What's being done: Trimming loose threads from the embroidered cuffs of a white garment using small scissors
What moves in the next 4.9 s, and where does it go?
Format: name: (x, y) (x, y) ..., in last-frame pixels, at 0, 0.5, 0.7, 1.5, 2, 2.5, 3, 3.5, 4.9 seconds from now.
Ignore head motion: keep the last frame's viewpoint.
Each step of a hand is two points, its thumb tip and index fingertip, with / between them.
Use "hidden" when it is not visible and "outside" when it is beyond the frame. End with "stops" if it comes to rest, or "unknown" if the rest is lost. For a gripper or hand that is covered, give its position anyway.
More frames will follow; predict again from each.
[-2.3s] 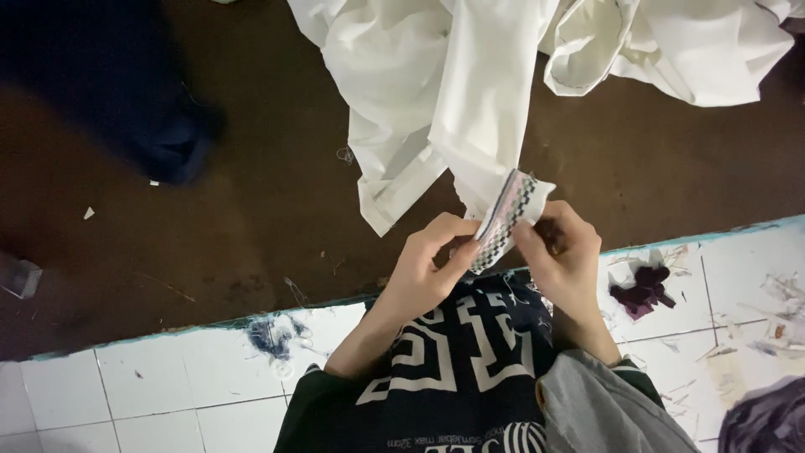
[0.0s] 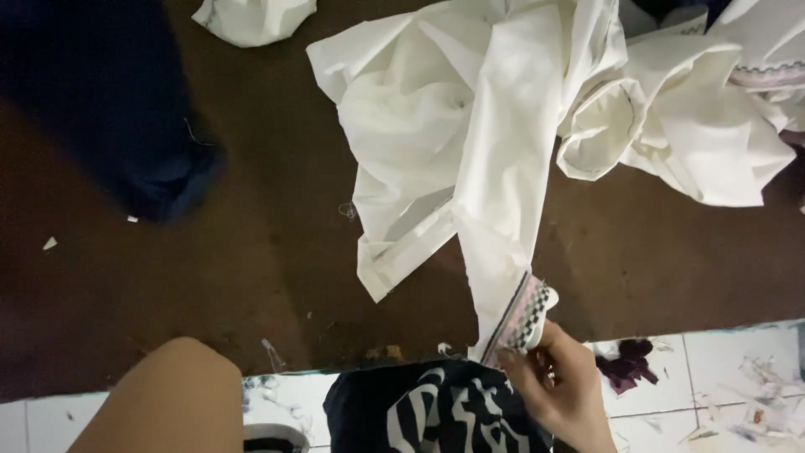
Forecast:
small yellow thread snips: (546, 367) (532, 362) (546, 354) (564, 358) (551, 361) (562, 356) (549, 354) (546, 342) (525, 384)
right hand: (504, 353)/(508, 341) (495, 351)/(498, 337) (510, 338)/(509, 327) (528, 341)/(548, 319) (505, 349)/(521, 332) (525, 348)/(546, 325) (516, 347)/(544, 340) (516, 340)/(543, 324) (494, 394)/(518, 372)

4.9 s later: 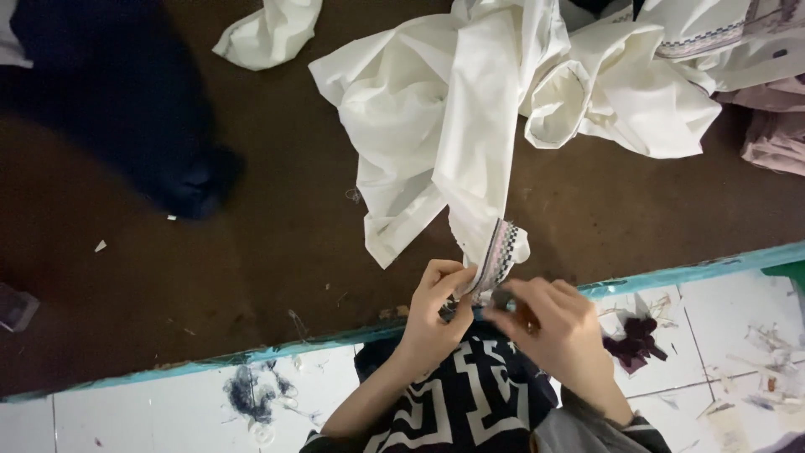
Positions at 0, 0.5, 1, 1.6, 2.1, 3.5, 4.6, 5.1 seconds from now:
small yellow thread snips: (511, 305) (527, 311) (522, 311) (499, 322) (503, 296) (522, 299) (503, 319) (511, 285)
left hand: (471, 296)/(481, 271) (466, 315)/(475, 290) (462, 312)/(476, 294) (470, 315)/(474, 309) (465, 290)/(482, 302) (466, 267)/(482, 267) (478, 274)/(487, 246) (487, 276)/(491, 220)
right hand: (486, 317)/(504, 296) (506, 315)/(530, 303) (499, 315)/(528, 305) (483, 334)/(498, 318) (484, 305)/(501, 282) (511, 307)/(503, 288) (492, 333)/(494, 303) (491, 281)/(499, 267)

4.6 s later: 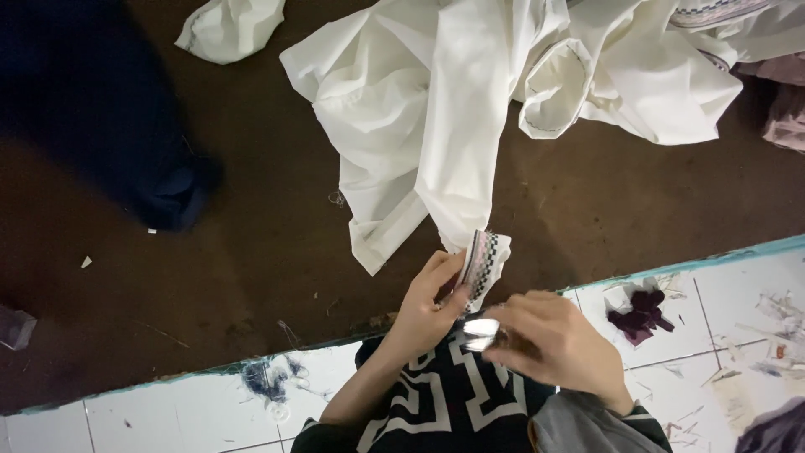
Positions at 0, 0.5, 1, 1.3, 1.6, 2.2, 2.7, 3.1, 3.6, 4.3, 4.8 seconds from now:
small yellow thread snips: (494, 336) (505, 291) (508, 294) (509, 299) (483, 311) (473, 313) (476, 257) (489, 293) (621, 296) (507, 280) (499, 280)
left hand: (469, 285)/(479, 254) (479, 286)/(480, 230) (473, 267)/(469, 270) (478, 270)/(471, 283) (482, 258)/(470, 275) (428, 215)/(443, 202) (426, 217)/(427, 210) (395, 211)/(407, 194) (359, 254)/(361, 256) (397, 269)/(409, 280) (439, 289)/(443, 264)
right hand: (482, 351)/(484, 319) (484, 287)/(492, 273) (496, 290)/(484, 287) (495, 297)/(480, 292) (482, 304)/(467, 304) (474, 316)/(460, 318) (455, 269)/(441, 283) (478, 297)/(470, 314) (597, 280)/(628, 235) (473, 283)/(467, 293) (466, 279)/(457, 283)

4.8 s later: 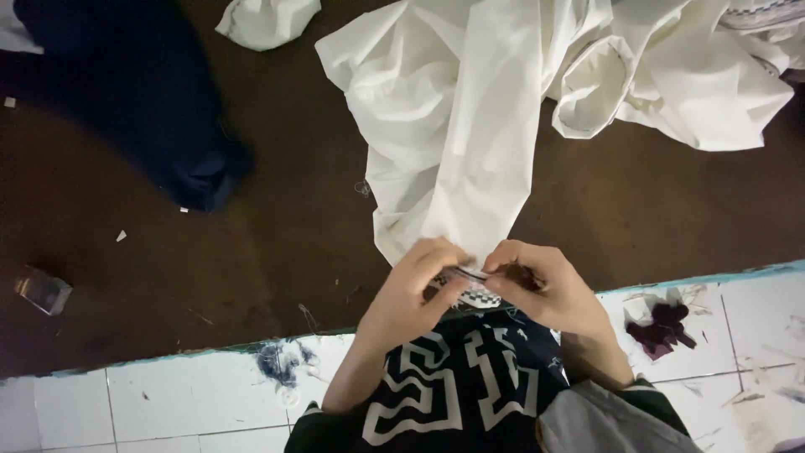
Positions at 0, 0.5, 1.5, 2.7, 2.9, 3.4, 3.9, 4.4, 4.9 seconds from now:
small yellow thread snips: (526, 277) (523, 284) (506, 292) (497, 293) (541, 272) (527, 275) (504, 269) (658, 249) (509, 278)
left hand: (465, 282)/(470, 257) (485, 287)/(472, 282) (462, 268)/(465, 268) (465, 276)/(467, 284) (438, 264)/(442, 271) (392, 269)/(403, 273) (469, 291)/(465, 283) (457, 283)/(456, 281) (436, 281)/(437, 286)
right hand: (492, 274)/(483, 277) (489, 270)/(484, 269) (499, 307)/(533, 314) (493, 303)/(495, 293) (525, 287)/(524, 259) (490, 283)/(488, 289) (483, 263)/(479, 273) (632, 238)/(648, 222) (478, 283)/(481, 286)

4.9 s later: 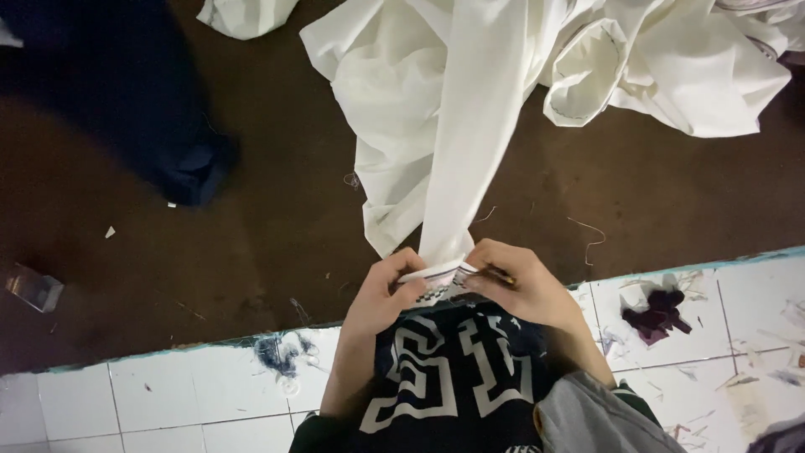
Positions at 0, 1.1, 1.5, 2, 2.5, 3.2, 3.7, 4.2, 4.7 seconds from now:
small yellow thread snips: (499, 274) (517, 306) (540, 315) (520, 311) (512, 293) (556, 301) (546, 297) (546, 297) (519, 312)
left hand: (426, 278)/(427, 283) (459, 294)/(482, 290) (458, 295)/(477, 291) (479, 296)/(485, 291) (471, 287)/(480, 279) (467, 288)/(486, 278) (484, 287)/(487, 257) (480, 274)/(489, 272) (463, 274)/(470, 273)
right hand: (468, 279)/(471, 283) (501, 324)/(515, 305) (507, 323)/(521, 297) (497, 304)/(502, 277) (497, 287)/(495, 281) (527, 301)/(525, 286) (508, 290)/(512, 266) (505, 285)/(506, 264) (506, 316)/(522, 315)

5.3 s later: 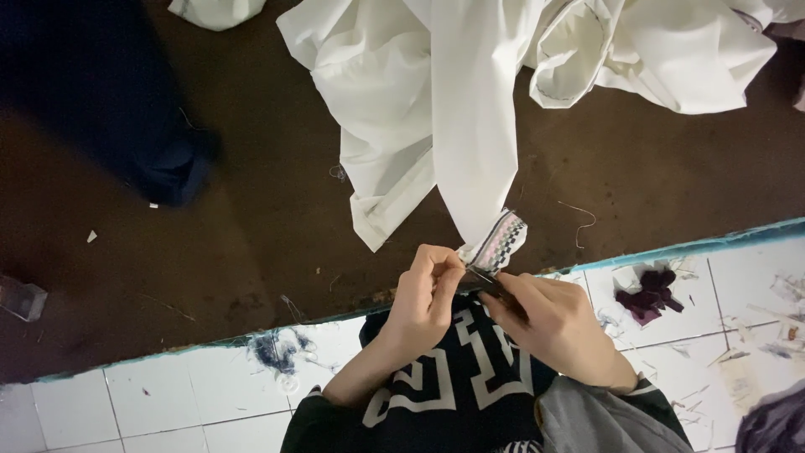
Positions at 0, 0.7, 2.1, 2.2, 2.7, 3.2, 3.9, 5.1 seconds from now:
white garment with embroidered cuffs: (450, 86) (448, 87) (445, 115) (442, 112) (439, 90) (437, 84) (441, 81) (444, 79)
small yellow thread snips: (498, 291) (488, 285) (510, 311) (483, 309) (455, 301) (497, 269) (509, 252) (489, 267)
left hand: (456, 272)/(459, 269) (456, 266)/(456, 273) (442, 312)/(440, 337) (437, 310)/(429, 336) (372, 265)/(369, 276) (396, 273)/(399, 292) (324, 265)/(368, 198) (432, 243)/(401, 194)
right hand: (488, 297)/(504, 301) (484, 291)/(501, 299) (483, 310)/(466, 284) (468, 309)/(456, 297) (429, 304)/(436, 286) (465, 279)/(464, 293) (513, 227)/(476, 222) (466, 277)/(483, 253)

